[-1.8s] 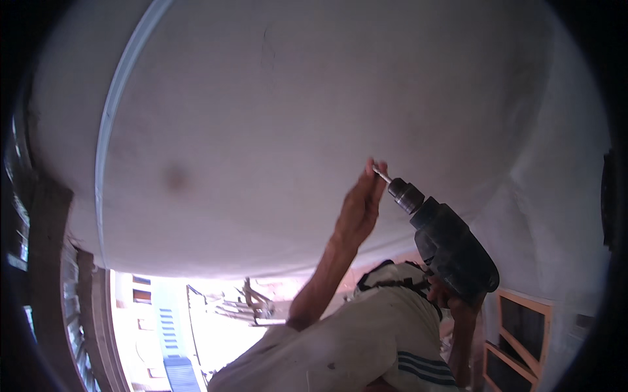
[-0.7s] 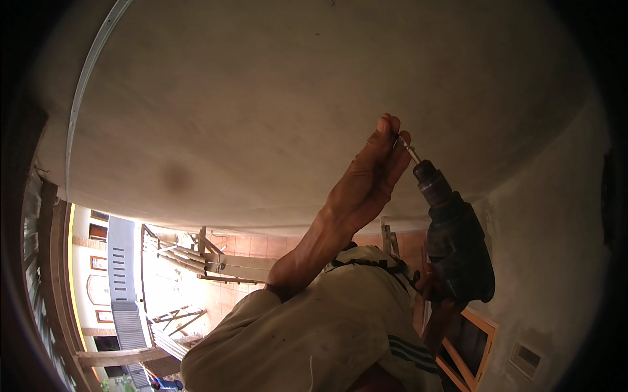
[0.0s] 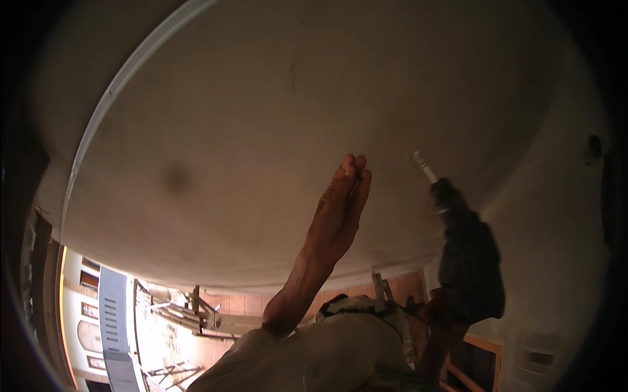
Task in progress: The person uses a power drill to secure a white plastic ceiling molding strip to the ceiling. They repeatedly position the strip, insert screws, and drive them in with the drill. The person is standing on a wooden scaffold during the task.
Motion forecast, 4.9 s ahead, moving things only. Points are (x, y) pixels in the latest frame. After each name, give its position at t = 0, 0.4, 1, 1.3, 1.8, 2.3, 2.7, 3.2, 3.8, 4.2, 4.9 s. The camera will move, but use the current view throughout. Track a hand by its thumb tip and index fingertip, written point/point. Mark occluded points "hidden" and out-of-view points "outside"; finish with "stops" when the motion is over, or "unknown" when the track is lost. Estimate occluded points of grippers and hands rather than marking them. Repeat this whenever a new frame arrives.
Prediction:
black corded power drill: (470, 263) (545, 149) (562, 123) (567, 111) (555, 74) (553, 85) (566, 109) hidden (598, 160) stops
small black screw: (409, 156) (448, 2) hidden hidden hidden hidden hidden hidden hidden hidden hidden
left hand: (343, 168)/(355, 155) (362, 81)/(374, 68) outside outside outside outside outside outside outside outside outside
right hand: (477, 301)/(457, 280) (552, 241)/(533, 191) (577, 165)/(539, 144) (585, 154)/(550, 132) (564, 76)/(529, 74) (558, 64)/(525, 64) unknown

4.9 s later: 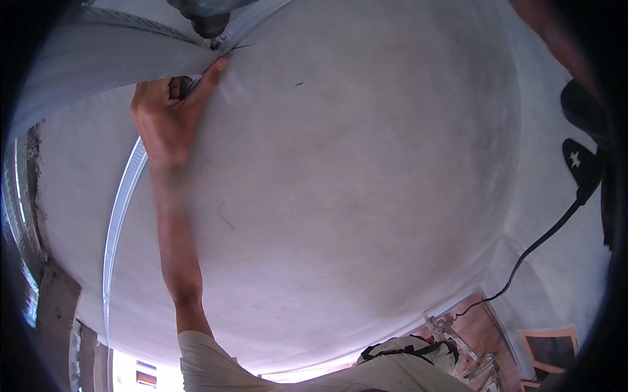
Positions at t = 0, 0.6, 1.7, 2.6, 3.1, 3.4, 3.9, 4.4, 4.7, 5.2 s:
black corded power drill: (585, 106) (537, 102) (447, 318) (455, 333) (440, 300) (276, 171) (167, 133) (188, 114) (229, 85) (198, 104)
small black screw: hidden hidden (310, 248) (319, 254) (261, 117) (247, 55) (235, 41) (254, 38) (234, 85) hidden
left hand: (219, 72)/(185, 81) (140, 120)/(149, 86) (288, 243)/(303, 217) (297, 250)/(317, 222) (259, 134)/(282, 109) (250, 65)/(260, 46) (237, 47)/(249, 32) (254, 46)/(268, 27) (272, 63)/(287, 40) (192, 146)/(236, 75)

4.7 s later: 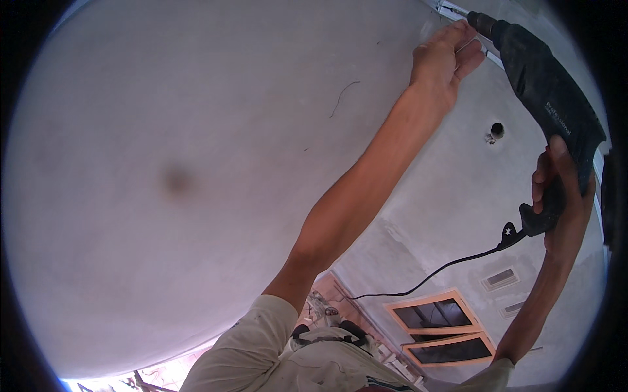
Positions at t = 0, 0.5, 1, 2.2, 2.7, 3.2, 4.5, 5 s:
black corded power drill: (548, 93) (552, 89) (562, 94) (541, 257) (481, 278) (428, 290) (437, 283) (430, 269)
left hand: (455, 26)/(467, 28) (515, 55)/(547, 93) (528, 54)/(555, 82) (556, 231)/(545, 228) (343, 348)/(334, 349) (372, 307)/(372, 313) (446, 257)/(443, 263) (447, 248)/(440, 247)
right hand: (553, 143)/(545, 167) (560, 139)/(551, 170) (573, 139)/(555, 169) (538, 287)/(530, 265) (481, 289)/(479, 288) (432, 305)/(436, 289) outside outside

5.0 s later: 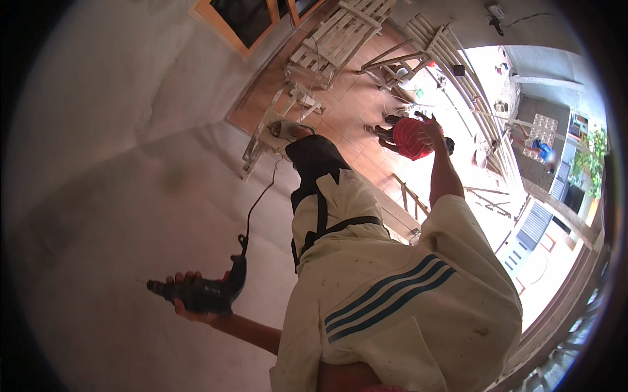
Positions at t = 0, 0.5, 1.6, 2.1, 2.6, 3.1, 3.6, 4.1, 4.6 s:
black corded power drill: (201, 294) (194, 321) (196, 329) (197, 330) (197, 330) (195, 328) (189, 325) (192, 308) (252, 207)
left hand: (174, 298)/(171, 276) (177, 327)/(169, 306) (187, 331)/(178, 315) (187, 333)/(179, 320) (184, 333)/(177, 321) (179, 329)/(173, 315) (175, 327)/(169, 314) (172, 305)/(170, 292) (238, 190)/(244, 184)
right hand: (422, 123)/(434, 114) (462, 106)/(474, 98) (389, 150)/(392, 135) (407, 127)/(410, 117) (406, 134)/(408, 126) (410, 135)/(414, 127) (421, 145)/(421, 138) (387, 148)/(389, 139) (396, 142)/(399, 136)

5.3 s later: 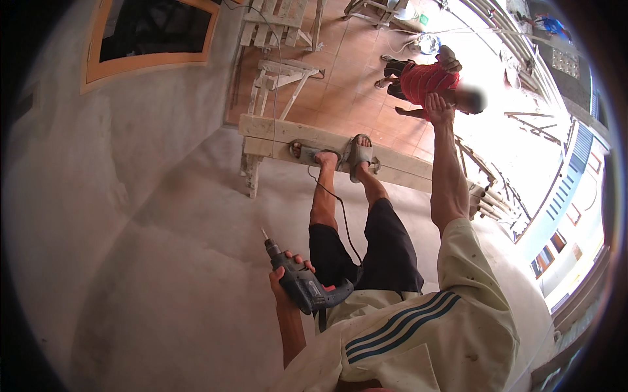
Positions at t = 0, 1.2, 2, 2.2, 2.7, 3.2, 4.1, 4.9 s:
black corded power drill: (301, 286) (331, 279) (344, 270) (353, 305) (368, 364) outside (416, 332) outside
left hand: (280, 269)/(288, 256) (301, 268)/(313, 254) (324, 276)/(327, 257) (336, 308)/(335, 285) (331, 377)/(338, 363) (330, 389)/(334, 385) (318, 388)/(345, 376) (285, 379)/(280, 367)
right hand: (449, 104)/(439, 96) (407, 92)/(402, 98) (338, 325)/(325, 321) (353, 350)/(345, 348) (365, 377)/(357, 375) outside (442, 339)/(430, 332) outside

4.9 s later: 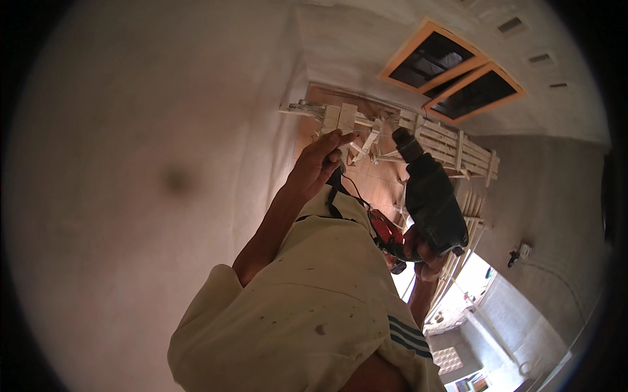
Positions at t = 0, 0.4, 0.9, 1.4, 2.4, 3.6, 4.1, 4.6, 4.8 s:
black corded power drill: (432, 201) (418, 146) (403, 76) (375, 28) outside (339, 5) (343, 24) (352, 29) (358, 27)
small black screw: hidden (328, 75) (279, 48) (232, 33) (211, 15) hidden (233, 84) (223, 69) (224, 66)
left hand: (334, 135)/(343, 132) (321, 74)/(335, 71) (276, 50)/(279, 43) (227, 37)/(229, 31) (209, 21)/(207, 16) (278, 113)/(278, 107) (236, 88)/(232, 83) (217, 77)/(210, 69) (220, 79)/(214, 69)
right hand: (422, 247)/(422, 223) (419, 193)/(416, 163) (426, 112)/(408, 95) (421, 48)/(388, 46) outside (378, 17)/(366, 26) (375, 46)/(362, 36) (386, 60)/(369, 42) (387, 58)/(374, 41)

